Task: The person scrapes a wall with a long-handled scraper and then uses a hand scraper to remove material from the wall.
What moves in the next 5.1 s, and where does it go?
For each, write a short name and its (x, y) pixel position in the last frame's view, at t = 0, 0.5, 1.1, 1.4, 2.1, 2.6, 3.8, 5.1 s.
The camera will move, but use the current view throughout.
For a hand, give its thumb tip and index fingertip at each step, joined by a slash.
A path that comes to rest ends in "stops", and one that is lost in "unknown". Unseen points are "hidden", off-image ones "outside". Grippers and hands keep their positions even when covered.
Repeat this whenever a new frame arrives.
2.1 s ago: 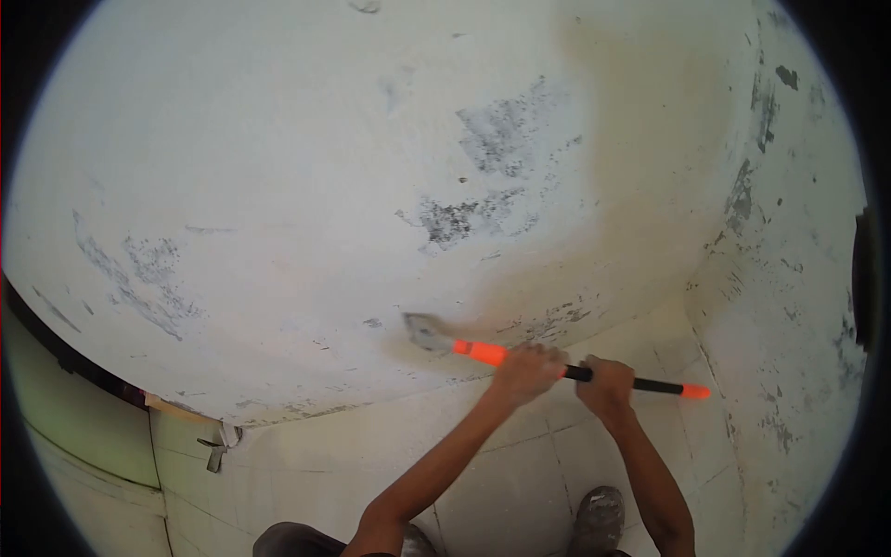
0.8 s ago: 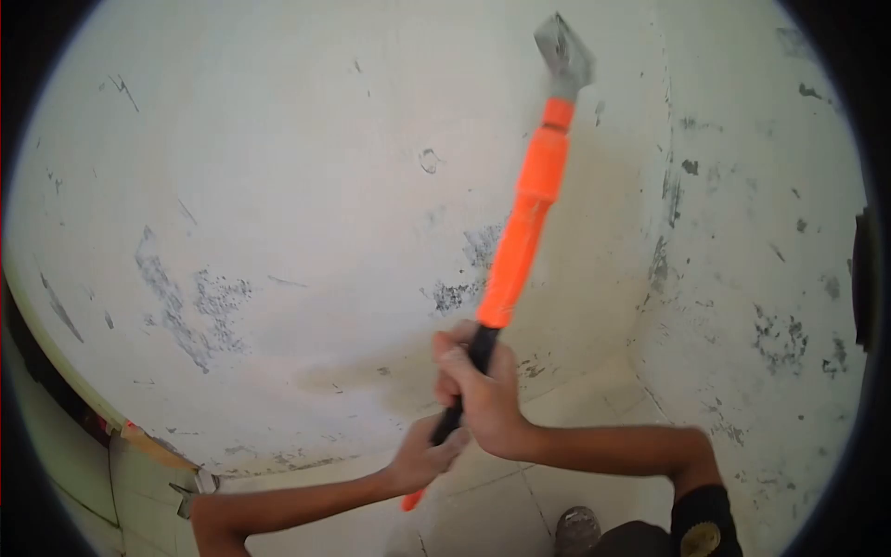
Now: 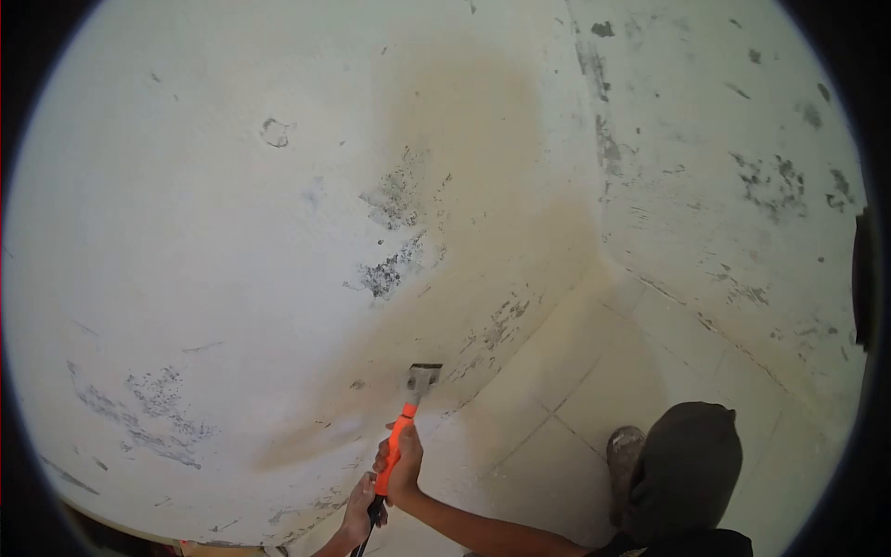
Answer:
orange and black long-handled scraper: (390, 457) (391, 433) (416, 409) (410, 429) (420, 420) (426, 420) stops
left hand: (368, 482)/(386, 484) (374, 454)/(387, 466) (401, 434)/(402, 438) (399, 450)/(407, 459) (404, 443)/(409, 437) (420, 445)/(425, 450) (418, 444)/(426, 453) (415, 441)/(428, 460)
right hand: (409, 427)/(390, 429) (402, 411)/(387, 417) (431, 389)/(414, 397) (421, 408)/(405, 419) (432, 399)/(416, 410) (439, 401)/(424, 411) stops

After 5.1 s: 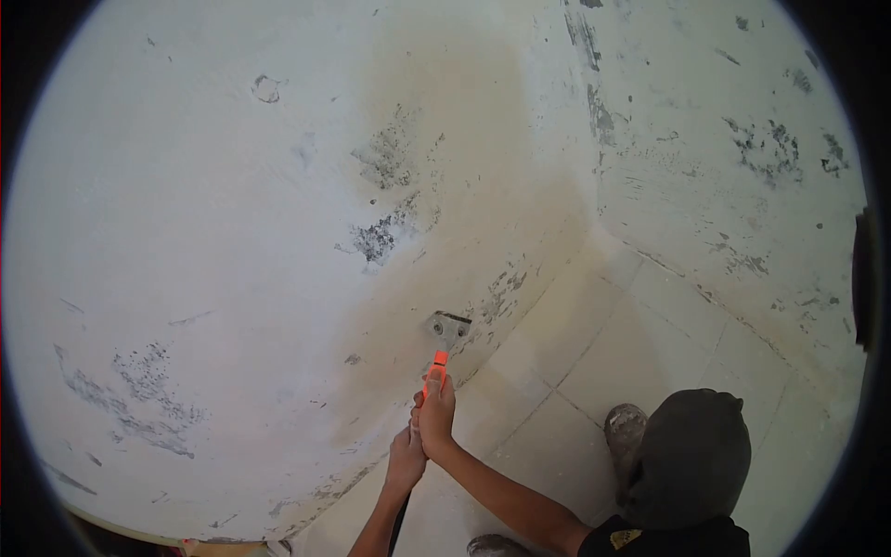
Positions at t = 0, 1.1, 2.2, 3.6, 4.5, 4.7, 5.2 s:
orange and black long-handled scraper: (427, 390) (409, 404) (410, 408) (410, 392) (400, 403) (399, 391) (393, 411)
left hand: (414, 418)/(428, 439) (401, 427)/(411, 431) (404, 430)/(416, 435) (409, 419)/(417, 430) (396, 428)/(413, 439) (392, 419)/(408, 432) (388, 429)/(403, 444)
right hand: (435, 373)/(424, 385) (416, 382)/(405, 392) (416, 384)/(405, 395) (416, 366)/(406, 377) (402, 379)/(395, 388) (403, 368)/(394, 376) (398, 385)/(388, 393)

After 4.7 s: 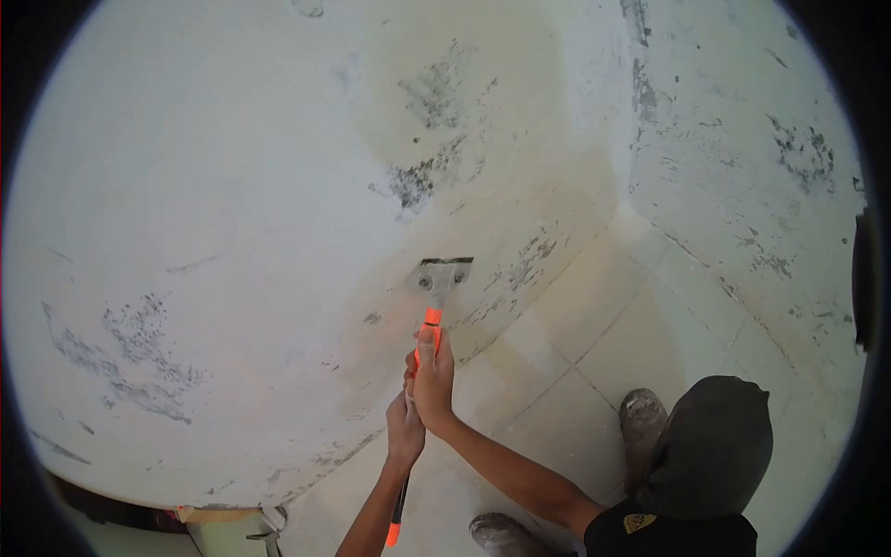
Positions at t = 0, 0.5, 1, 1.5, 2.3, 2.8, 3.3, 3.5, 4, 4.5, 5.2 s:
orange and black long-handled scraper: (419, 356) (411, 377) (405, 389) (404, 396) (411, 350) (392, 388) (391, 396) (398, 362) (384, 385) (380, 387) (395, 355)
left hand: (409, 387)/(423, 401) (403, 397)/(417, 414) (400, 408)/(414, 426) (399, 416)/(414, 433) (399, 371)/(410, 400) (384, 404)/(400, 432) (381, 411)/(399, 436) (393, 380)/(399, 407) (385, 411)/(391, 431) (377, 405)/(391, 432) (390, 383)/(398, 411)
right hand: (429, 331)/(417, 340) (420, 350)/(407, 358) (411, 362)/(402, 368) (408, 368)/(399, 376) (425, 321)/(408, 329) (399, 359)/(387, 366) (395, 367)/(384, 372) (407, 331)/(393, 338) (389, 354)/(378, 363) (383, 357)/(373, 366) (403, 322)/(394, 337)

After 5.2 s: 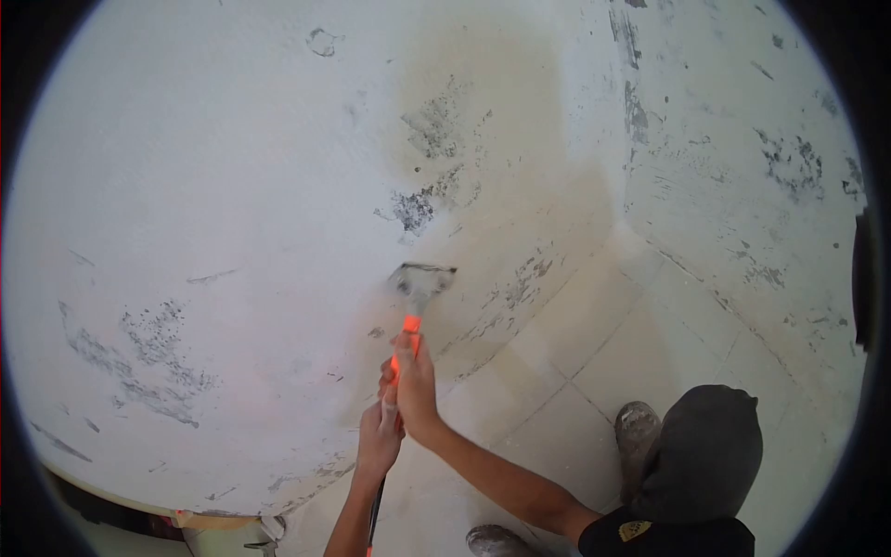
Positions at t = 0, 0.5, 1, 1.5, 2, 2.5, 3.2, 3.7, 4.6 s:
orange and black long-handled scraper: (397, 366) (392, 363) (393, 364) (394, 351) (411, 340) (421, 315) (416, 323) (423, 328) (432, 318)
left hand: (392, 392)/(399, 420) (392, 393)/(396, 412) (396, 398)/(396, 423) (389, 383)/(395, 411) (406, 381)/(410, 404) (411, 359)/(411, 373) (404, 366)/(412, 374) (419, 374)/(418, 393) (423, 370)/(417, 380)
right hand: (405, 335)/(396, 350) (400, 329)/(391, 340) (401, 330)/(389, 342) (398, 319)/(389, 331) (423, 307)/(406, 320) (443, 282)/(421, 298) (433, 289)/(413, 303) (438, 292)/(417, 308) (454, 287)/(427, 299)

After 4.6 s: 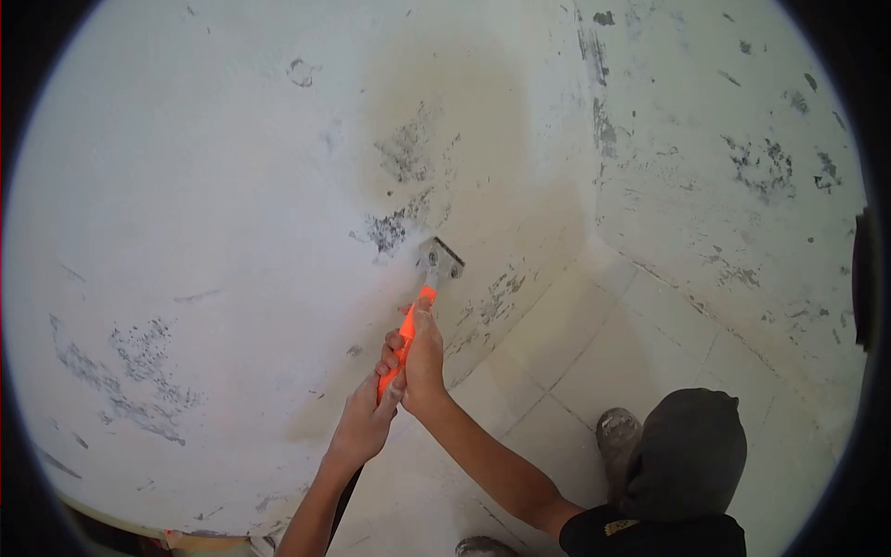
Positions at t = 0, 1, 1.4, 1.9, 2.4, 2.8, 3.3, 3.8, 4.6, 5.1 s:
orange and black long-handled scraper: (406, 334) (421, 333) (413, 341) (431, 315) (423, 336) (408, 350) (412, 361) (413, 366) (428, 369) (440, 337)
left hand: (400, 384)/(395, 395) (415, 371)/(410, 391) (415, 377)/(408, 398) (426, 351)/(424, 366) (418, 376)/(416, 379) (402, 388)/(398, 392) (408, 399)/(404, 398) (411, 401)/(412, 397) (428, 398)/(428, 400) (435, 374)/(434, 377)
right hand: (427, 304)/(402, 317) (443, 299)/(420, 310) (434, 303)/(412, 314) (448, 284)/(426, 297) (445, 297)/(421, 310) (428, 317)/(403, 331) (424, 330)/(402, 346) (426, 333)/(408, 347) (440, 333)/(422, 350) (459, 305)/(438, 321)

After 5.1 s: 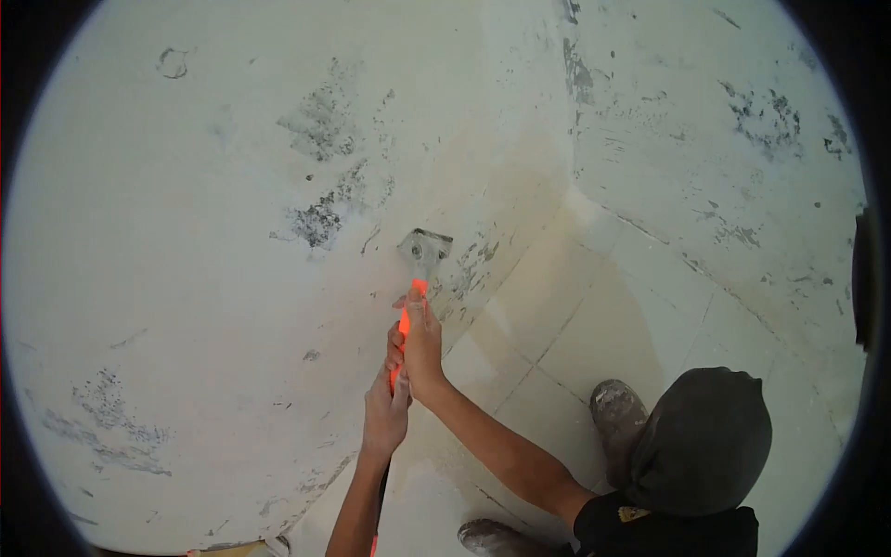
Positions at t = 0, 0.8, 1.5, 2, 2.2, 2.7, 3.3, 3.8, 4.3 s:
orange and black long-handled scraper: (404, 329) (413, 323) (421, 322) (411, 318) (397, 329) (399, 315) (413, 298) (408, 322) (420, 287)
left hand: (402, 370)/(405, 371) (415, 362)/(414, 366) (425, 362)/(425, 366) (410, 361)/(414, 362) (400, 369)/(408, 372) (400, 359)/(407, 368) (415, 348)/(418, 362) (412, 367)/(421, 383) (415, 336)/(419, 353)
right hand: (418, 293)/(399, 312) (425, 284)/(405, 304) (430, 285)/(411, 305) (422, 282)/(403, 303) (405, 287)/(389, 309) (411, 274)/(390, 292) (424, 263)/(404, 283) (418, 273)/(397, 297) (430, 252)/(408, 274)

